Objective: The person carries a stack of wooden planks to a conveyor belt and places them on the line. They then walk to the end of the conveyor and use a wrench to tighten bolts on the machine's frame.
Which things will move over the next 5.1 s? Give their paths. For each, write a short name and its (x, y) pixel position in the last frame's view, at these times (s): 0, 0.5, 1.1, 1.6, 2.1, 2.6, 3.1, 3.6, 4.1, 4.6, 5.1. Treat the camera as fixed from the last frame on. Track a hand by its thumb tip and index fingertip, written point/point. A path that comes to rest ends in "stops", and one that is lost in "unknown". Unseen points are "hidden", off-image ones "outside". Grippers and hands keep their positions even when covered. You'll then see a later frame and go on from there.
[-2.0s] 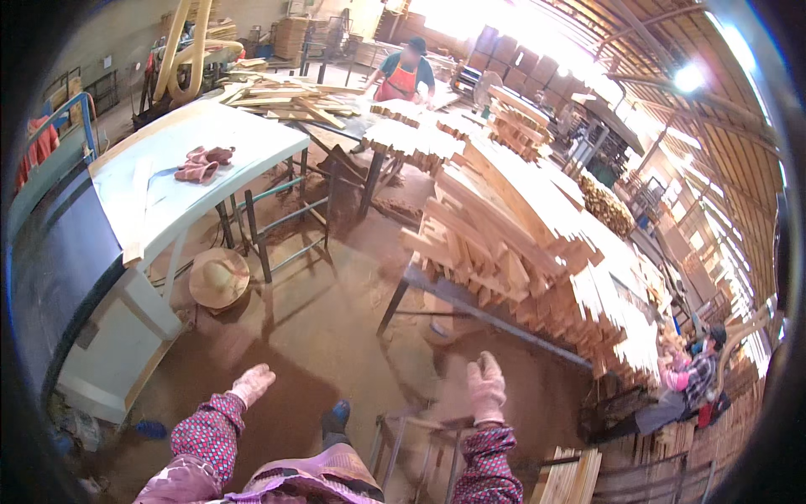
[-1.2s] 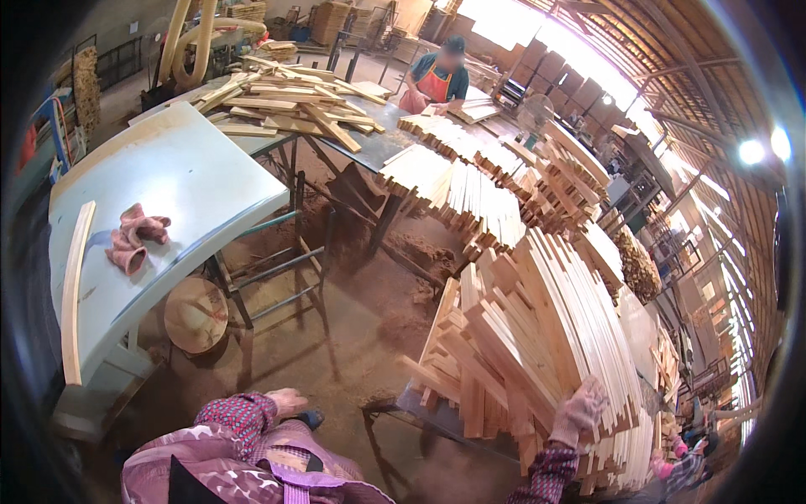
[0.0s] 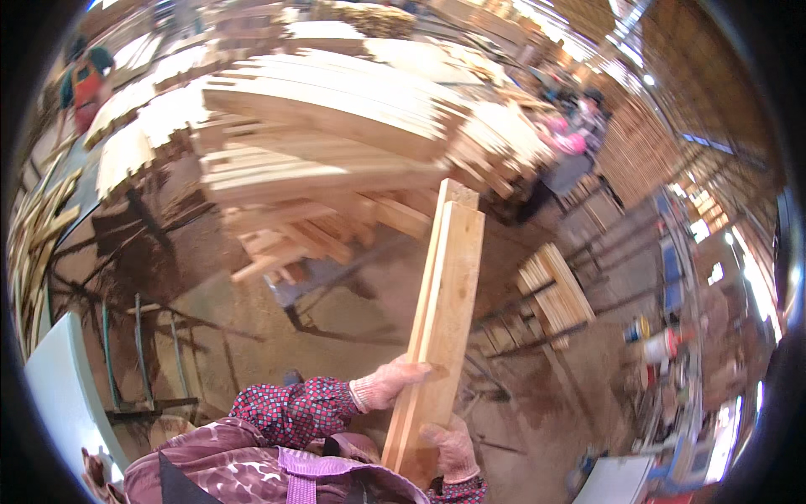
pair of wooden planks: (441, 321) (512, 418) (516, 367) (426, 309) (303, 134) hidden hidden hidden hidden hidden hidden
bundle of wooden planks: (321, 101) (321, 101) (321, 101) (321, 101) (321, 101) (319, 127) (318, 144) (314, 133) (310, 152) (311, 161) (312, 192)
left hand: (429, 370)/(440, 361) (516, 463)/(510, 454) (538, 429)/(528, 411) (455, 402)/(414, 372) (350, 167)/(302, 155) (347, 143)/(301, 144) (353, 146)/(304, 155) (345, 135)/(293, 146) (297, 144)/(255, 155) (269, 144)/(273, 142) (283, 264)/(315, 248)
right hand: (426, 427)/(424, 408) (473, 493)/(498, 474) (516, 465)/(529, 428) (482, 408)/(491, 384) (366, 169)/(382, 145) (453, 129)/(448, 132) (440, 132)/(423, 139) (451, 123)/(433, 128) (366, 124)/(356, 125) (326, 126)/(301, 114) (353, 318)/(407, 251)

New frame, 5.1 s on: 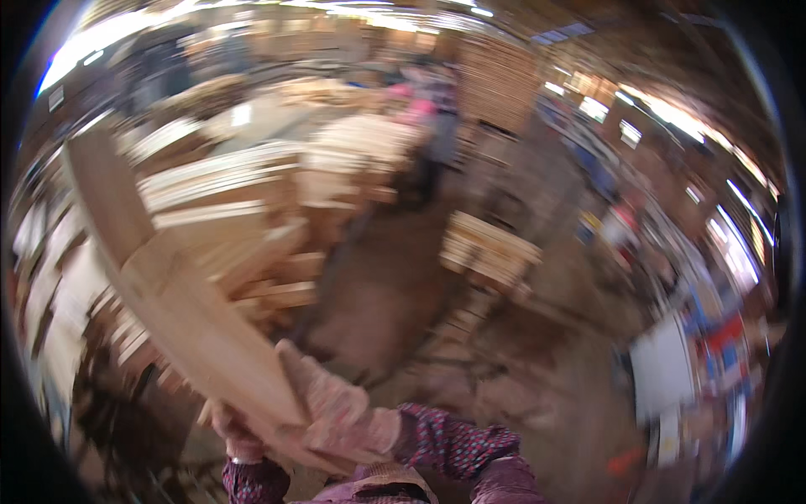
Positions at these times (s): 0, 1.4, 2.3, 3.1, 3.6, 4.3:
bundle of wooden planks: (201, 321) (616, 319) (622, 232) (656, 236) (678, 254) (683, 261)
wooden plank: hidden (668, 318) (651, 266) (671, 276) (688, 286) (700, 282)
left hand: (211, 405)/(231, 371) (619, 330)/(628, 332) (627, 235)/(633, 239) (658, 236)/(662, 241) (676, 253)/(679, 260) (682, 264)/(684, 268)
right hand: (285, 427)/(288, 348) (659, 358)/(661, 341) (645, 278)/(649, 277) (665, 279)/(669, 285) (683, 288)/(688, 295) (697, 284)/(702, 285)

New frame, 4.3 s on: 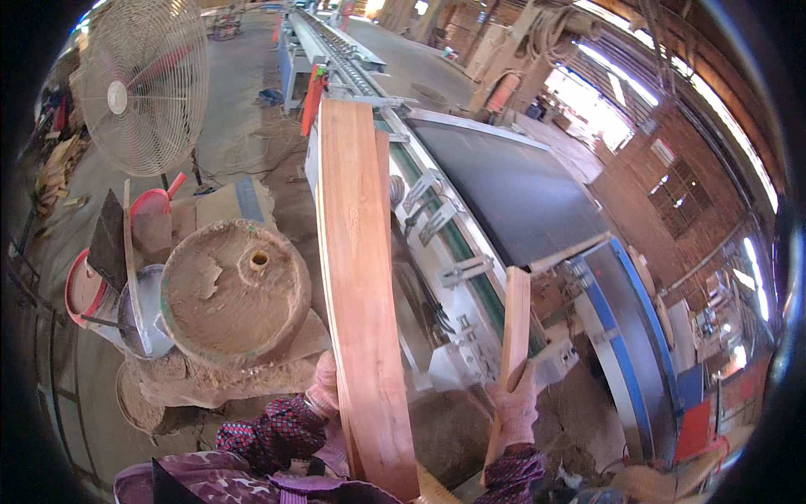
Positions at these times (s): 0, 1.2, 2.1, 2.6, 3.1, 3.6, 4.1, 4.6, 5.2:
bundle of wooden planks: (363, 302) (344, 166) (324, 97) (309, 90) (283, 76) (260, 57) (246, 49) (249, 50) (237, 40)
wooden plank: (511, 365) (457, 206) (414, 108) hidden hidden hidden hidden hidden hidden
wooden plank: hidden hidden hidden (339, 93) (334, 77) (325, 65) (322, 65) (334, 68) (334, 68)
left hand: (345, 338)/(380, 339) (347, 176)/(363, 170) (319, 116)/(331, 120) (302, 91)/(317, 91) (279, 76)/(290, 80) (254, 56)/(265, 59) (239, 45)/(246, 46) (242, 50)/(251, 51) (231, 42)/(237, 48)
right hand: (490, 387)/(529, 362) (458, 206)/(467, 208) (339, 116)/(352, 102) (349, 94)/(359, 89) (330, 73)/(340, 67) (315, 59)/(324, 55) (317, 61)/(325, 60) (265, 41)/(272, 40) (234, 40)/(244, 42)

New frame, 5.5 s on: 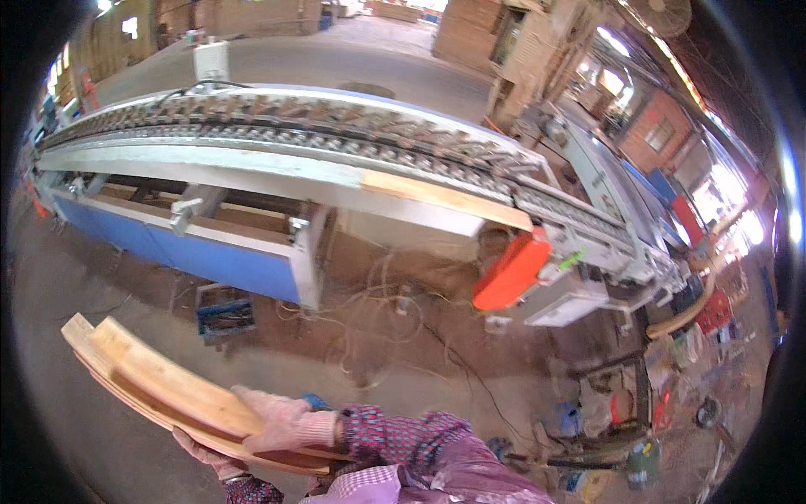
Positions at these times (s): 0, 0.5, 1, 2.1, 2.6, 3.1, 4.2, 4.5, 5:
bundle of wooden planks: (189, 416) (129, 365) (108, 326) (29, 298) hidden hidden hidden hidden hidden
wooden plank: (201, 393) (378, 184) (352, 162) hidden hidden hidden hidden hidden hidden
wooden plank: hidden hidden hidden (28, 288) hidden (26, 229) hidden hidden hidden
left hand: (171, 433)/(180, 405) (109, 376)/(120, 353) (98, 336)/(118, 322) (35, 305)/(43, 302) unknown
right hand: (252, 444)/(241, 389) (389, 217)/(400, 180) (347, 190)/(349, 162) (26, 305)/(37, 288) (22, 271)/(27, 257) (27, 243)/(32, 232) unknown

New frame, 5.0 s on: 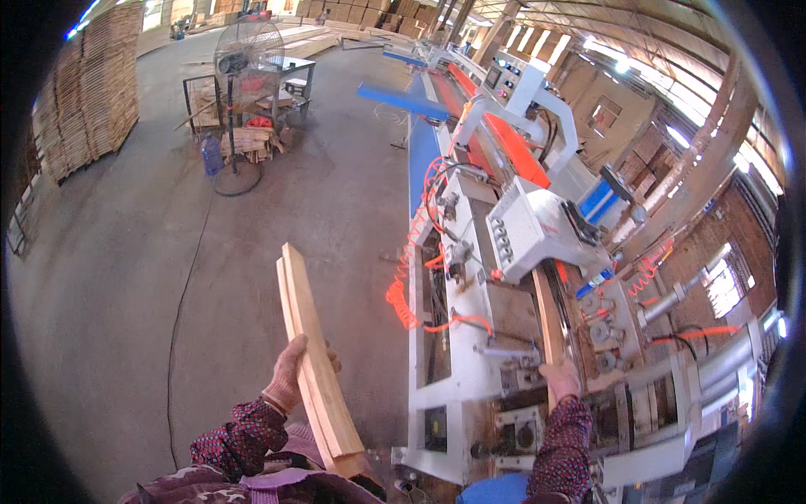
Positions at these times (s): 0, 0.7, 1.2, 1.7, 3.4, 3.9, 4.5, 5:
bundle of wooden planks: (315, 359) (375, 170) (384, 113) (395, 91) hidden hidden hidden hidden
wooden plank: hidden hidden (396, 111) (450, 100) (482, 128) stops
wooden plank: hidden hidden (386, 91) (400, 77) (374, 61) (400, 63) (435, 74) (448, 72)
left hand: (299, 337)/(322, 345) (376, 163)/(382, 173) (388, 111)/(390, 117) (397, 89)/(399, 92) (375, 80)/(376, 87) (324, 105)/(327, 108) (358, 93)/(358, 95) (394, 96)/(393, 99)
right hand: (541, 369)/(557, 363) (401, 223)/(410, 213) (392, 137)/(396, 140) (445, 109)/(456, 111) (387, 88)/(394, 89) (400, 92)/(412, 93) (436, 96)/(447, 96) (450, 89)/(457, 88)

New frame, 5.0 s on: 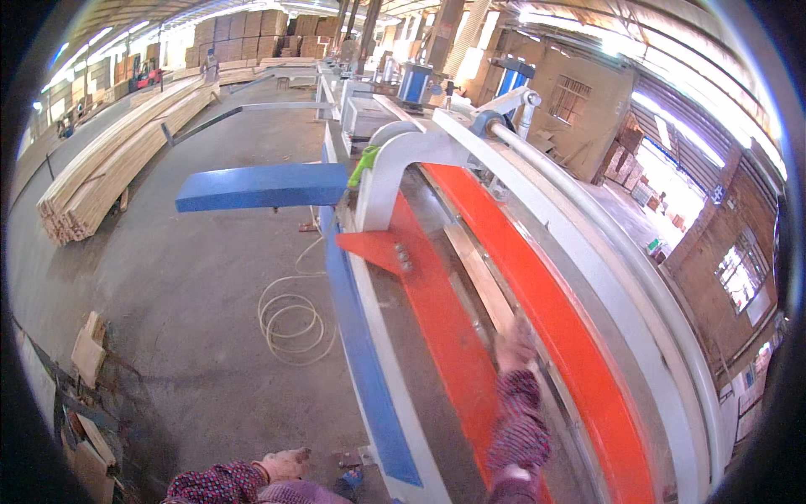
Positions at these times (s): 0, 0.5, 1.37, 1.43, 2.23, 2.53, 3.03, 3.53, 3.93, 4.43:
wooden plank: (485, 280) (463, 215) hidden hidden hidden hidden hidden hidden hidden hidden
left hand: (305, 469)/(305, 458) (350, 465)/(366, 464) outside outside unknown
right hand: (490, 341)/(512, 323) (449, 404)/(464, 392) outside unknown

